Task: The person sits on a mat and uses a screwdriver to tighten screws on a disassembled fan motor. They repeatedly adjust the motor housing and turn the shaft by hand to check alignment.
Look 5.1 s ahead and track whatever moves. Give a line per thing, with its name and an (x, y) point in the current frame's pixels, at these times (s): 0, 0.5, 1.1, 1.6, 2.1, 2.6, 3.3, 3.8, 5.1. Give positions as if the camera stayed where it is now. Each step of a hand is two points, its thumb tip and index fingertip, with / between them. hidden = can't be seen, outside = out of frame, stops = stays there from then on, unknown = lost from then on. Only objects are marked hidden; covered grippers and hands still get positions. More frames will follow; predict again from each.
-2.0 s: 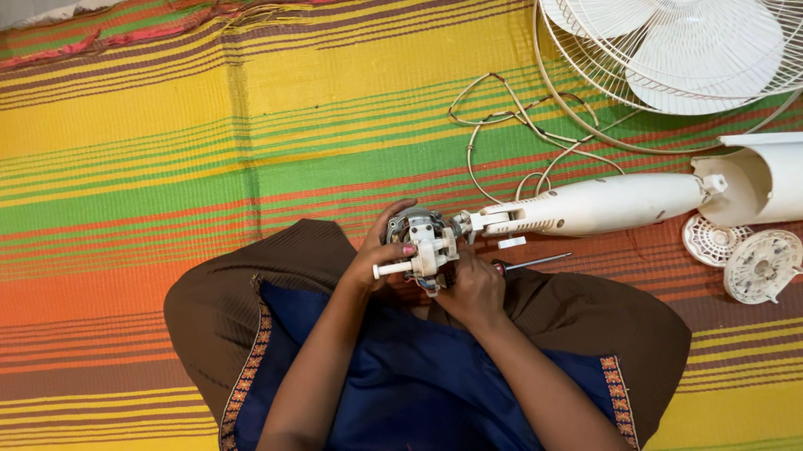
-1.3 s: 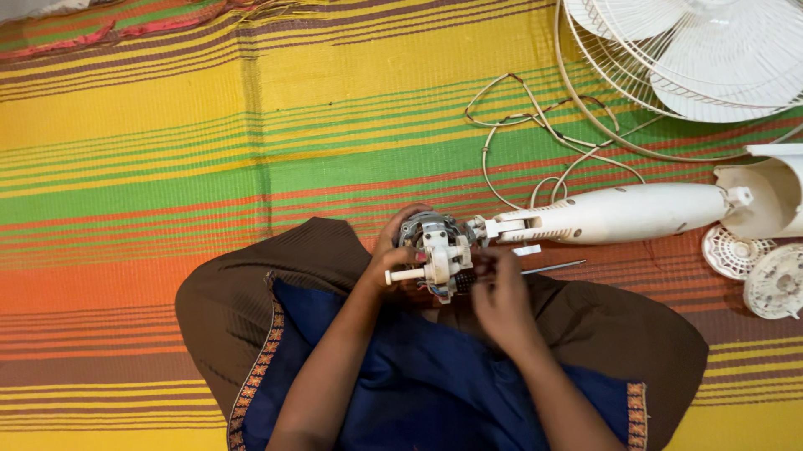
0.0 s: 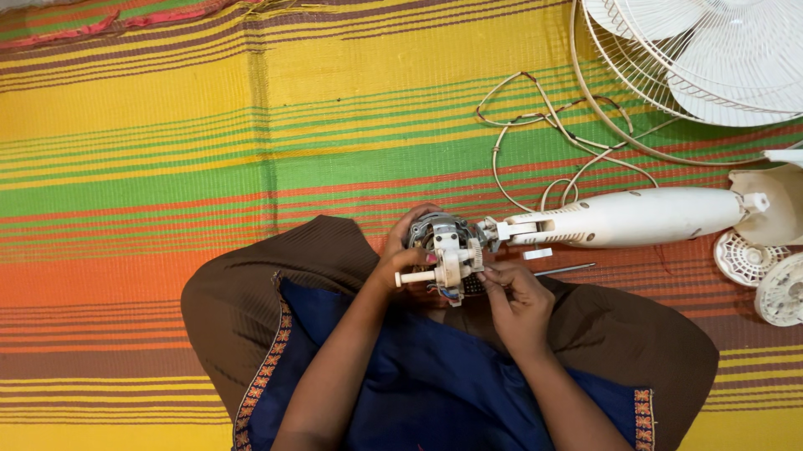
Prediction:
right hand: (486, 274)/(489, 277) (482, 276)/(487, 274) (480, 278)/(484, 270) (477, 286)/(478, 280) (476, 288)/(481, 288) (477, 287)/(478, 283) (474, 285)/(472, 277) (490, 267)/(497, 265) (478, 279)/(484, 283)

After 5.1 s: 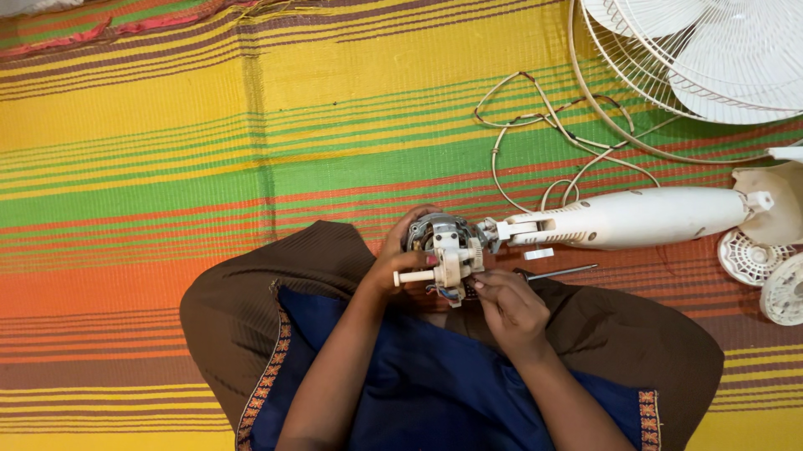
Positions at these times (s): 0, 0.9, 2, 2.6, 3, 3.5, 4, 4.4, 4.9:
fan motor assembly on white stand column: (447, 254) (447, 255) (439, 225) (444, 221) stops
screwdriver with stars-and-stripes handle: (529, 277) (529, 277) (519, 303) (545, 400) (521, 404) (522, 401) (517, 404) stops
left hand: (430, 260)/(438, 210) (425, 249)/(439, 210) (421, 219)/(429, 188) (429, 215)/(440, 186) stops
right hand: (478, 284)/(484, 288) (483, 280)/(486, 276) (485, 294)/(480, 268) (563, 378)/(664, 379) (536, 373)/(621, 376) (533, 371)/(618, 371) stops

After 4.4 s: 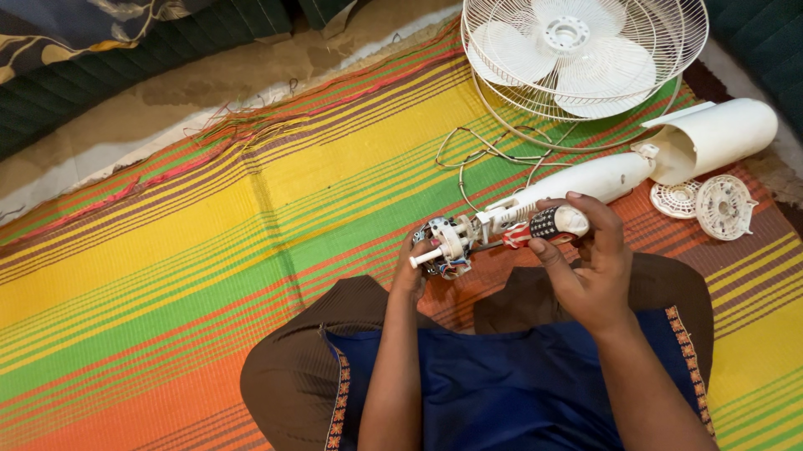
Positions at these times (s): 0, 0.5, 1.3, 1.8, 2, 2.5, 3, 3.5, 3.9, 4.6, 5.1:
screwdriver with stars-and-stripes handle: (528, 231) (527, 231) (523, 230) (521, 231) (521, 230) (525, 234) (517, 236) (511, 228) (511, 227) (506, 222) (501, 215)
left hand: (433, 240)/(429, 226) (433, 241)/(430, 225) (434, 240)/(429, 225) (432, 239)/(428, 224) (432, 240)/(428, 224) (433, 240)/(429, 225) (433, 241)/(429, 226) (430, 238)/(428, 226) (424, 232)/(420, 227) (428, 241)/(412, 222) (434, 251)/(408, 225)
right hand: (534, 242)/(570, 198) (533, 242)/(571, 197) (528, 245)/(564, 199) (526, 244)/(561, 200) (527, 243)/(561, 200) (530, 247)/(565, 203) (498, 241)/(533, 206) (518, 234)/(544, 196) (489, 224)/(517, 202) (503, 223)/(528, 186) (481, 216)/(514, 173)

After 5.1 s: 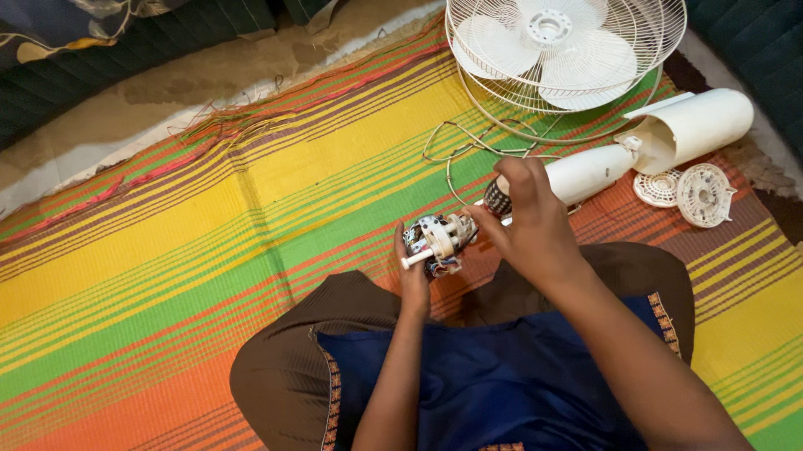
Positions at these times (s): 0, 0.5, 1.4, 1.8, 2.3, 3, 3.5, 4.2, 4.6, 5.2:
screwdriver with stars-and-stripes handle: (489, 207) (504, 204) (483, 212) (474, 208) (473, 213) (503, 186) (515, 232) (528, 280) stops
left hand: (426, 245)/(399, 221) (458, 277)/(408, 225) (452, 256)/(415, 227) (454, 258)/(416, 225) (454, 251)/(415, 225) (451, 260)/(413, 223) (444, 261)/(413, 223) (465, 276)/(424, 231) (459, 275)/(423, 229) (471, 268)/(425, 230)
right hand: (470, 209)/(501, 164) (491, 204)/(528, 152) (502, 219)/(494, 160) (472, 201)/(486, 171) (478, 218)/(485, 189) (530, 184)/(533, 157) (537, 254)/(523, 238) (472, 275)/(475, 219) (469, 272)/(473, 243) (483, 269)/(476, 244)

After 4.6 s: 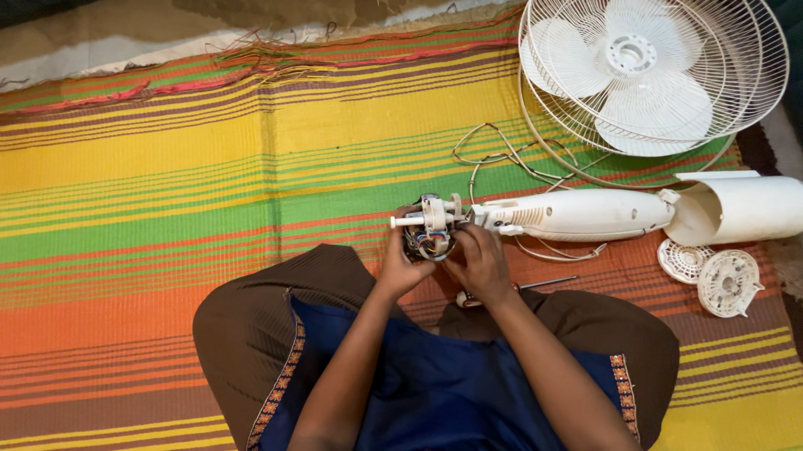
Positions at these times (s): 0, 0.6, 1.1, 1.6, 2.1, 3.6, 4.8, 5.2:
left hand: (434, 260)/(414, 205) (447, 257)/(415, 206) (446, 260)/(416, 212) (448, 263)/(417, 212) (454, 267)/(415, 210) (448, 262)/(413, 208) stops
right hand: (446, 260)/(457, 234) (457, 262)/(458, 235) (491, 224)/(489, 222) (457, 269)/(450, 265) (454, 272)/(449, 265) (454, 256)/(461, 233) (469, 234)/(468, 227) (468, 246)/(468, 242)

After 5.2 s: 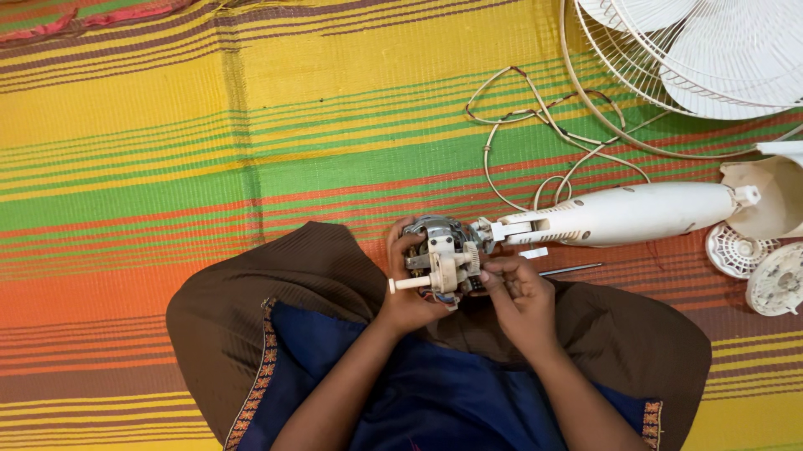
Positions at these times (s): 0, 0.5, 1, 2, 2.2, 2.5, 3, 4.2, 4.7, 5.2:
screwdriver with stars-and-stripes handle: (542, 273) (542, 273) (542, 273) (532, 281) (542, 296) (594, 361) (553, 357) (529, 339) (503, 319) (492, 326)
left hand: (459, 297)/(421, 237) (457, 297)/(419, 238) (456, 291)/(419, 242) (450, 288)/(415, 240) (446, 284)/(414, 239) (446, 284)/(413, 233) (448, 281)/(413, 230) stops
right hand: (486, 275)/(487, 269) (476, 282)/(481, 282) (473, 302)/(471, 288) (494, 298)/(489, 280) (531, 324)/(541, 296) (609, 423)/(688, 434) (565, 427)/(633, 442) (517, 384)/(577, 384) (516, 401)/(545, 349) (472, 404)/(498, 371)

